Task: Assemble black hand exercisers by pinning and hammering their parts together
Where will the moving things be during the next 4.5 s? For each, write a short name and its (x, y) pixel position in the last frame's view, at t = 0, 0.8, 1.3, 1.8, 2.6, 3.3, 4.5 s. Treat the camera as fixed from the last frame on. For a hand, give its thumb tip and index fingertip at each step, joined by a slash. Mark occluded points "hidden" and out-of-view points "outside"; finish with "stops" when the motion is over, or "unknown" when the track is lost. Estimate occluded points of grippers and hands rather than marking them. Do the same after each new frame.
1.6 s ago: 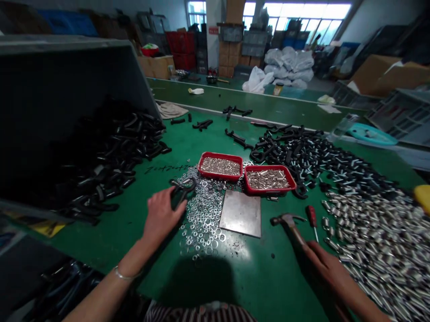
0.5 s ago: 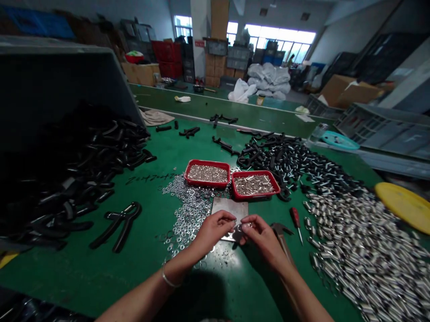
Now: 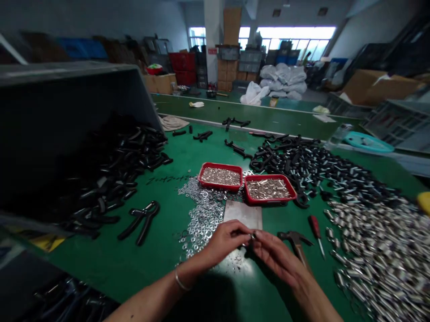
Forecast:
steel spring: (252, 238) (251, 245) (254, 230) (259, 229) (212, 207) (233, 208) (235, 206)
black slotted exerciser handle: hidden (167, 157) (185, 164) (193, 186) (211, 233) (239, 226) (241, 231)
left hand: (250, 237)/(252, 235) (168, 159)/(172, 160) (189, 171)/(190, 161) unknown
right hand: (256, 233)/(251, 233) (250, 244)/(247, 239) (255, 227)/(255, 224) (259, 231)/(260, 227) (233, 199)/(235, 203) (248, 215)/(244, 217) (316, 196)/(310, 195)

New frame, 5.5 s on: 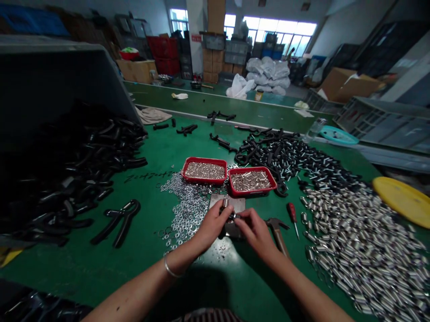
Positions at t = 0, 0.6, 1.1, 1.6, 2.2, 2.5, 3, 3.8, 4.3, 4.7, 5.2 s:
wooden-handled claw hammer: (281, 243) (281, 243) (281, 243) (281, 243) (275, 236) (266, 225) (272, 226) (251, 218) (252, 218) (268, 219) (268, 219)
steel spring: (225, 204) (223, 205) (225, 208) (236, 209) (236, 209) (236, 209) (236, 209) hidden hidden (233, 223) (257, 222)
black slotted exerciser handle: (230, 224) (227, 225) (229, 226) (228, 215) (228, 215) (228, 215) (228, 214) (227, 216) (226, 215) (225, 226) (244, 217)
left hand: (234, 206)/(233, 210) (229, 207)/(230, 209) (229, 213)/(230, 213) (244, 198)/(241, 195) (248, 177)/(247, 176) (247, 177)/(248, 179) (232, 203)/(231, 204) (230, 224)/(231, 195) (230, 224)/(230, 193) (232, 238)/(229, 206) (217, 152)/(221, 151)
right hand: (237, 220)/(237, 221) (233, 219)/(229, 231) (231, 227)/(230, 232) (260, 234)/(254, 232) (276, 241)/(274, 224) (265, 223)/(266, 210) (269, 222)/(267, 228) (253, 223)/(252, 227) (253, 222)/(251, 227) (245, 225)/(241, 221) (256, 221)/(253, 214)

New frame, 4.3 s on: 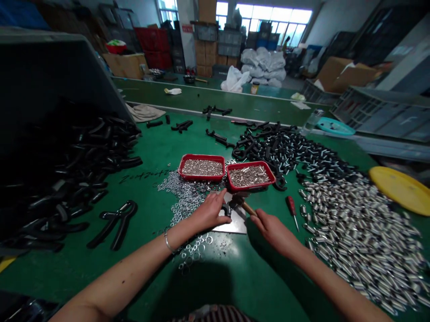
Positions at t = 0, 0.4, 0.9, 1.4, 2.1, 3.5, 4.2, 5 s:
wooden-handled claw hammer: (252, 213) (269, 215) stops
steel spring: hidden (233, 219) (257, 217) (263, 215) (240, 212) hidden (236, 210) (236, 210)
black slotted exerciser handle: (226, 210) (225, 222) (244, 211) (247, 217) (236, 245) (232, 245) (222, 223) (222, 223)
black hooked exerciser handle: (223, 140) (223, 140) (223, 140) (223, 138) (202, 230) (232, 228) (223, 207) (223, 207)
left hand: (230, 220)/(229, 189) (232, 234)/(228, 202) (214, 147)/(218, 146) (220, 143)/(220, 138) (212, 209)/(214, 212) (242, 255)/(230, 227) (238, 172)/(237, 175) (226, 186)/(228, 187)
right hand: (253, 217)/(251, 221) (245, 221)/(241, 217) (256, 216)/(253, 209) (259, 205)/(256, 204) (238, 217)/(233, 219) (231, 233)/(229, 235) (248, 175)/(248, 176) (254, 192)/(251, 193)

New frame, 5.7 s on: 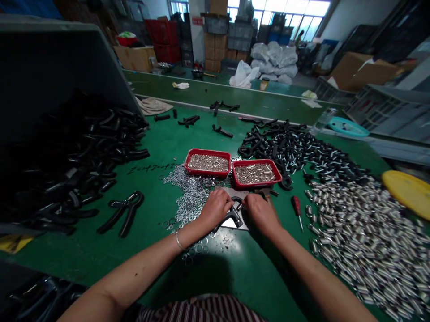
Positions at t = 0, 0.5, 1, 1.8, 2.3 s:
wooden-handled claw hammer: (269, 197) (276, 214) (264, 217) (270, 245) (270, 245)
red-handled awl: (297, 208) (297, 208) (297, 208) (297, 205) (253, 190)
steel spring: (239, 207) (239, 207) (239, 209) (224, 200) (227, 199)
black hooked exerciser handle: (234, 199) (233, 200) (230, 203) (237, 213) (237, 215)
left hand: (233, 202)/(229, 203) (234, 220)/(236, 209) (230, 219)/(232, 198) (225, 211)/(223, 199) (227, 217)/(225, 202)
right hand: (246, 202)/(245, 204) (273, 213)/(278, 214) (265, 225)/(260, 217) (295, 209)/(300, 212) (249, 193)/(250, 193)

